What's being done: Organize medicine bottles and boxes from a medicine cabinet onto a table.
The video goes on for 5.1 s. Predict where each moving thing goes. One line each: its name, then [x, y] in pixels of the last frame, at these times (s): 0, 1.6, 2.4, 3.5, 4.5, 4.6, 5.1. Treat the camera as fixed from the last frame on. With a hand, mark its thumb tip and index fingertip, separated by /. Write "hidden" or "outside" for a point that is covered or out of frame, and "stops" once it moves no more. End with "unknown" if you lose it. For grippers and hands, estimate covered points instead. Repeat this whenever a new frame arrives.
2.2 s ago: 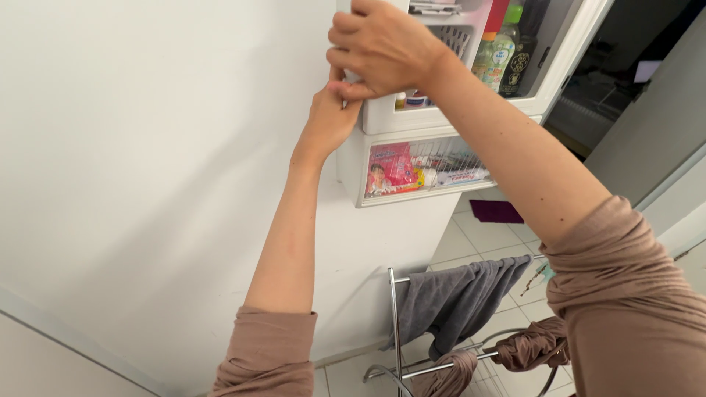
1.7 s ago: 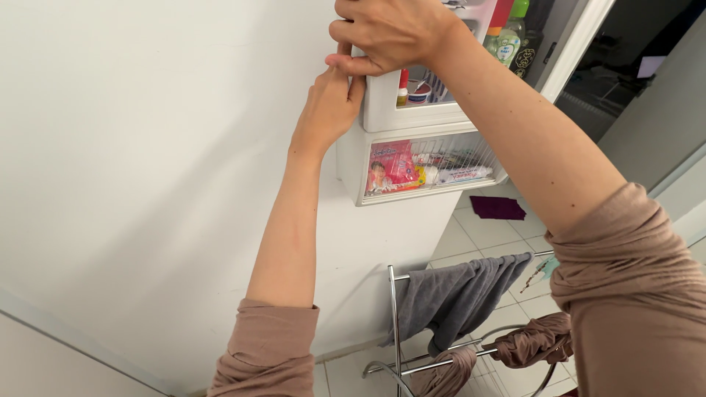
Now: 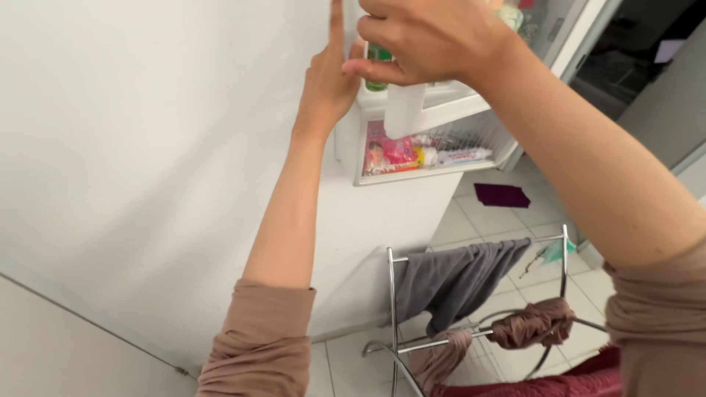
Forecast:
white cabinet door with red cross: [496, 28] outside outside outside stops
left hand: [362, 43]/outside [355, 130]/[342, 107] [343, 139]/[325, 107] [353, 138]/[337, 108] [348, 146]/[333, 116] [349, 146]/[333, 116] [362, 136]/[348, 104]
right hand: [358, 66]/[398, 38] outside outside [668, 20]/outside [575, 37]/outside [572, 38]/outside [582, 33]/outside

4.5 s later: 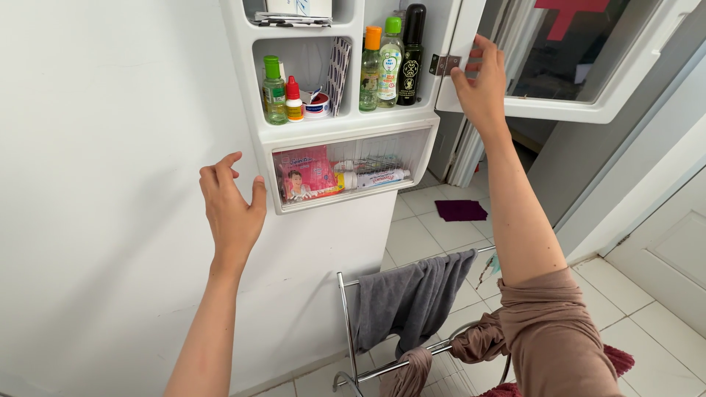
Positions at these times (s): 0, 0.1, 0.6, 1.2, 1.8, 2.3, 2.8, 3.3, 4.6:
white cabinet door with red cross: [568, 39] [568, 37] [569, 38] [569, 38] [580, 47] [577, 51] stops
dark bottle with tall black cap: [410, 60] [410, 60] [410, 60] [410, 60] [410, 60] [412, 61] [414, 59] [424, 55] [332, 144]
left hand: [259, 182]/[239, 156] [260, 182]/[239, 156] [270, 172]/[250, 144] [284, 179]/[267, 150] [283, 183]/[264, 154] [287, 184]/[268, 156] [308, 176]/[295, 150] [396, 128]/[359, 107] [358, 172]/[334, 165]
right hand: [455, 69]/[474, 36] [454, 70]/[473, 36] [460, 66]/[478, 33] [427, 11]/outside [437, 16]/[447, 2] [413, 32]/[426, 11] [415, 28]/[434, 12] [435, 4]/[444, 10] [405, 57]/[424, 17]

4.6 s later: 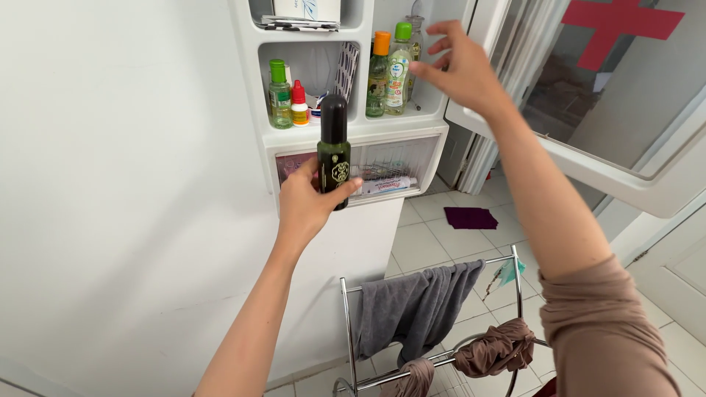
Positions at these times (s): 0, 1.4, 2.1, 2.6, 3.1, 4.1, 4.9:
dark bottle with tall black cap: [334, 152] [298, 180] [253, 199] [154, 297] outside hidden hidden
clear bottle with green cap: [398, 71] [424, 88] [430, 70] hidden hidden hidden outside
green bottle with orange cap: [377, 75] [377, 80] [393, 55] hidden hidden hidden hidden
left hand: [359, 182]/[335, 173] [327, 203]/[305, 199] [292, 218]/[265, 207] [223, 285]/[179, 267] outside outside outside
right hand: [413, 66]/[434, 25] [377, 42]/[399, 39] [390, 23]/[408, 15] unknown

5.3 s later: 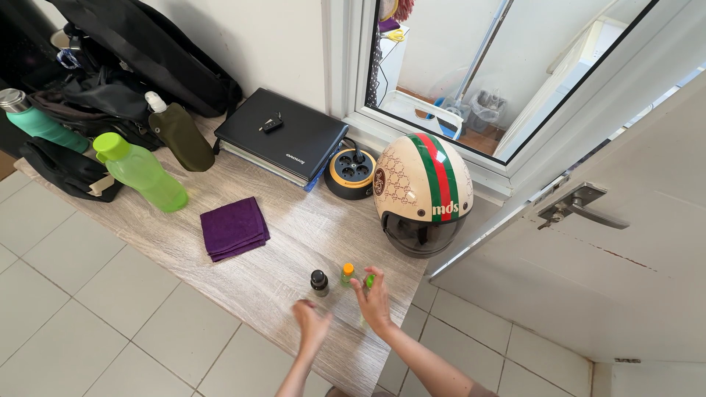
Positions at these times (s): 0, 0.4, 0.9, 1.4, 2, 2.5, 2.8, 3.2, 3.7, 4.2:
clear bottle with green cap: [367, 296] [349, 303] [341, 307] [347, 305] [336, 293] [311, 282] hidden hidden hidden hidden
left hand: [332, 313]/[314, 302] [353, 321]/[348, 302] [339, 319]/[339, 298] [346, 316]/[345, 295] [341, 301]/[340, 282] [341, 332]/[327, 318] [433, 332]/[437, 317] outside/[600, 391] outside unknown
right hand: [349, 281]/[364, 268] [338, 294]/[349, 284] [354, 310]/[348, 296] [357, 306]/[352, 295] [361, 300]/[364, 266] [413, 303]/[422, 277] [488, 321]/[501, 299] outside unknown

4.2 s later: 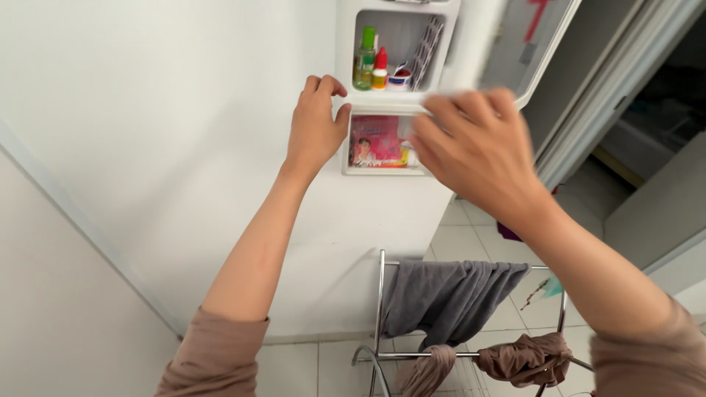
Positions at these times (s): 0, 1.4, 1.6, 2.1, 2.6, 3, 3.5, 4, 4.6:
white cabinet door with red cross: [518, 39] [685, 53] stops
dark green cylindrical spray bottle: hidden [456, 56] [458, 51] [454, 82] [412, 85] [404, 84] [397, 87] [393, 86] [385, 95]
small white dropper bottle: [481, 66] [481, 66] [481, 66] [470, 65] [461, 65] [488, 13] [484, 29] [486, 20] [493, 4]
left hand: [345, 108]/[341, 92] [389, 122]/[381, 109] [413, 111]/[405, 96] [465, 106]/[440, 110] [424, 111]/[404, 113] [415, 111]/[396, 113] [408, 112]/[391, 111] [404, 115]/[385, 114] [398, 122]/[380, 122]
right hand: [417, 132]/[430, 125] [452, 43]/[473, 15] [454, 40]/[482, 14] [472, 45]/[473, 28] [449, 66]/[465, 46] [474, 21]/[494, 9] [475, 28]/[499, 19] [472, 24]/[498, 9] [480, 5]/outside

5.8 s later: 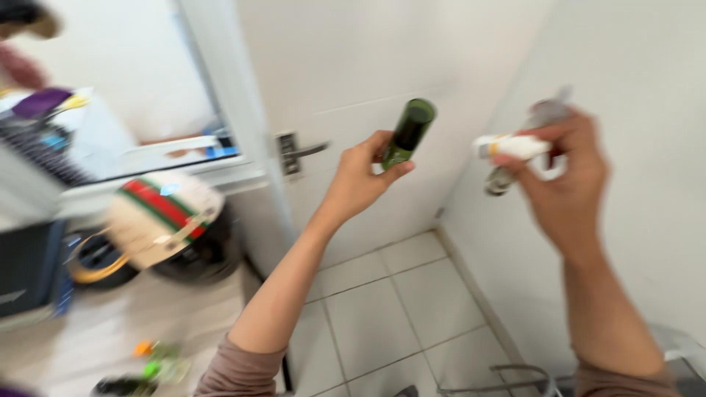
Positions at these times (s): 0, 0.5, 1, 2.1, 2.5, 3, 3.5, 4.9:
dark green cylindrical spray bottle: [406, 135] [179, 274] [188, 386] [187, 390] [186, 391] [186, 391] [186, 391] hidden
small white dropper bottle: [511, 147] [242, 250] [212, 325] [218, 339] [236, 335] [239, 344] [243, 353] hidden
slim clear glass oil bottle: [524, 149] [259, 228] [228, 306] [232, 321] [235, 313] hidden hidden hidden
left hand: [415, 165]/[400, 140] [201, 288]/[176, 274] [207, 383]/[185, 385] [212, 372]/[185, 378] [233, 309]/[214, 317] [239, 304]/[226, 305] [234, 304]/[222, 302] [416, 251]/[402, 237]
right hand: [501, 155]/[536, 144] [244, 259]/[251, 238] [209, 334]/[217, 312] [214, 347]/[220, 327] [227, 342]/[225, 318] [229, 341]/[227, 316] [241, 364]/[242, 347] [429, 287]/[440, 275]

